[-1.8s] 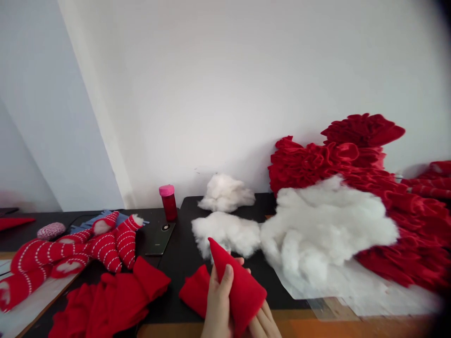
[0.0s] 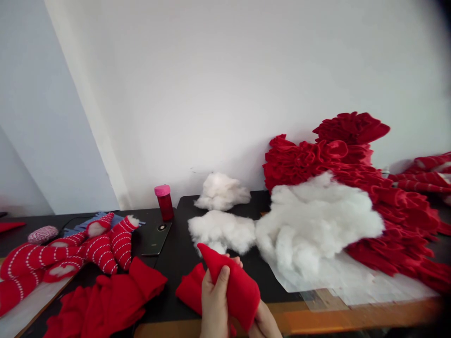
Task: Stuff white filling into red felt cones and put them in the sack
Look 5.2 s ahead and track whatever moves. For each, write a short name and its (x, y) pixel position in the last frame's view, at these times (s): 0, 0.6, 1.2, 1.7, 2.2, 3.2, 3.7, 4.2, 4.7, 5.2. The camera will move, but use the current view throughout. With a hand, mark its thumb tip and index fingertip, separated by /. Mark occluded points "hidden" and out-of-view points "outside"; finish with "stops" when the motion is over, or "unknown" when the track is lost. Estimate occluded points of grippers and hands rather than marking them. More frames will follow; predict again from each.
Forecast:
red felt cone: (234, 285) (250, 293) (247, 294) (246, 291) (245, 297) (246, 297) (242, 298) (246, 302) (247, 292) (209, 259)
left hand: (224, 263)/(225, 254) (240, 280)/(236, 255) (239, 287)/(236, 263) (231, 275)/(239, 266) (233, 276)/(224, 255) (234, 268)/(229, 259) (232, 271)/(221, 254) (245, 286)/(230, 257) (241, 271)/(240, 268) (207, 242)/(204, 241)
right hand: (236, 312)/(230, 289) (258, 296)/(246, 284) (251, 301)/(240, 280) unknown

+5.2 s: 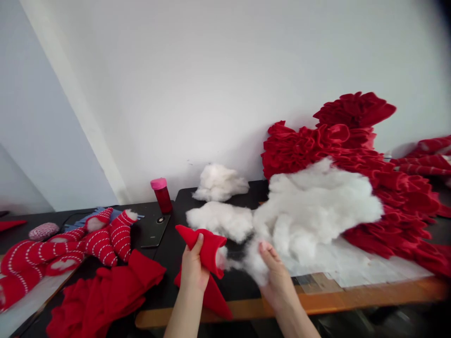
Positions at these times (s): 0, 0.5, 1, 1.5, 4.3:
red felt cone: (206, 249) (209, 253) (224, 262) (236, 267) (236, 278)
tuft of white filling: (255, 261) (254, 245) stops
left hand: (203, 233)/(200, 232) (196, 231)/(201, 229) (210, 243)/(215, 236) (225, 253)/(227, 245) (226, 261)/(224, 246)
right hand: (262, 244)/(262, 245) (253, 251)/(246, 241) (227, 269)/(221, 253) (237, 260)/(232, 260) unknown

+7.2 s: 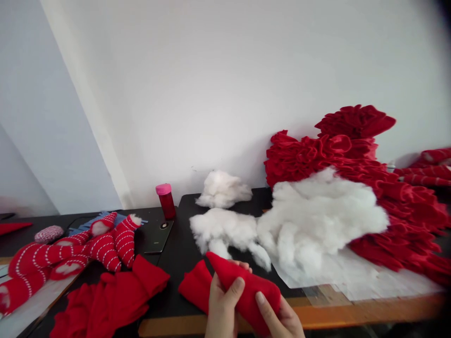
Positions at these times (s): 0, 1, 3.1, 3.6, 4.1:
red felt cone: (249, 290) (229, 272) (244, 295) (244, 293) (233, 283)
left hand: (238, 274)/(236, 264) (211, 258)/(216, 250) (232, 276)/(227, 254) (232, 273)/(230, 258) (228, 266)/(213, 254)
right hand: (258, 294)/(251, 284) (242, 285)/(233, 271) unknown

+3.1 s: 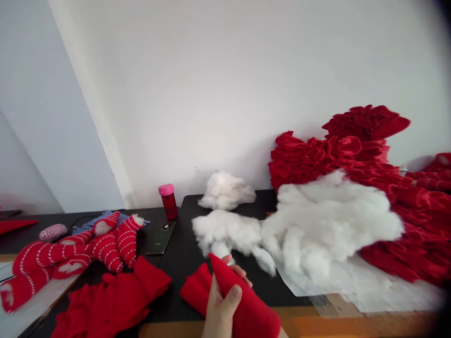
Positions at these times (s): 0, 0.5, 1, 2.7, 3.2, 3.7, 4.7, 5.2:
red felt cone: (249, 303) (249, 301) (237, 290) (230, 280) (235, 285) (240, 291) (219, 276) (195, 272)
left hand: (237, 283)/(231, 259) (237, 280)/(234, 263) (232, 271)/(216, 257) (219, 277)/(223, 259) (219, 277)/(226, 259) (225, 281)/(226, 262) unknown

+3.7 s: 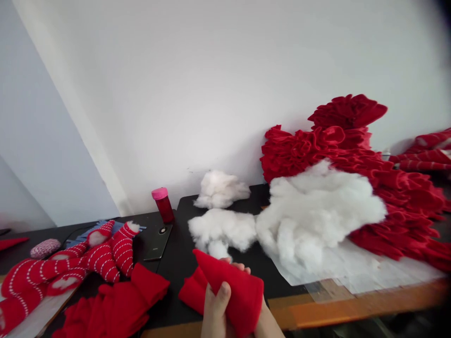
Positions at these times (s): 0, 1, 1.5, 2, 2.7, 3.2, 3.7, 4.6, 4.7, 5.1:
red felt cone: (235, 289) (214, 276) (191, 274) (217, 258) (222, 263) (194, 269) (218, 255) (225, 272) (226, 272) (237, 257)
right hand: (236, 317)/(230, 279) (226, 314)/(215, 305) (243, 278)/(231, 265) (228, 268)/(223, 279) (229, 279)/(212, 261) (232, 269)/(222, 258) unknown

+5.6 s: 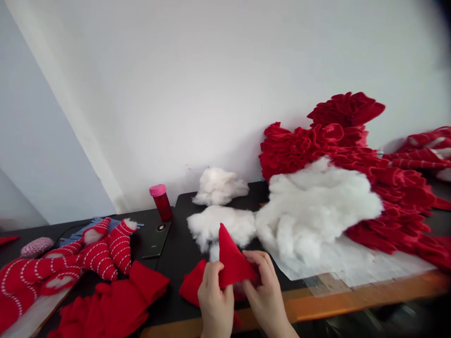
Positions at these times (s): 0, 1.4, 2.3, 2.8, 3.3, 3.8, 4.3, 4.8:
red felt cone: (233, 259) (236, 265) (222, 270) (214, 272) (206, 263) (221, 260) (225, 258) (226, 264)
left hand: (224, 281)/(223, 267) (232, 273)/(227, 257) (211, 250)/(223, 254) (196, 253)/(212, 257) (191, 245)/(202, 241) (211, 240)/(218, 242) (220, 248)/(231, 254) unknown
right hand: (251, 276)/(242, 257) (252, 277)/(245, 272) (243, 277)/(238, 265) (237, 293)/(224, 283) unknown

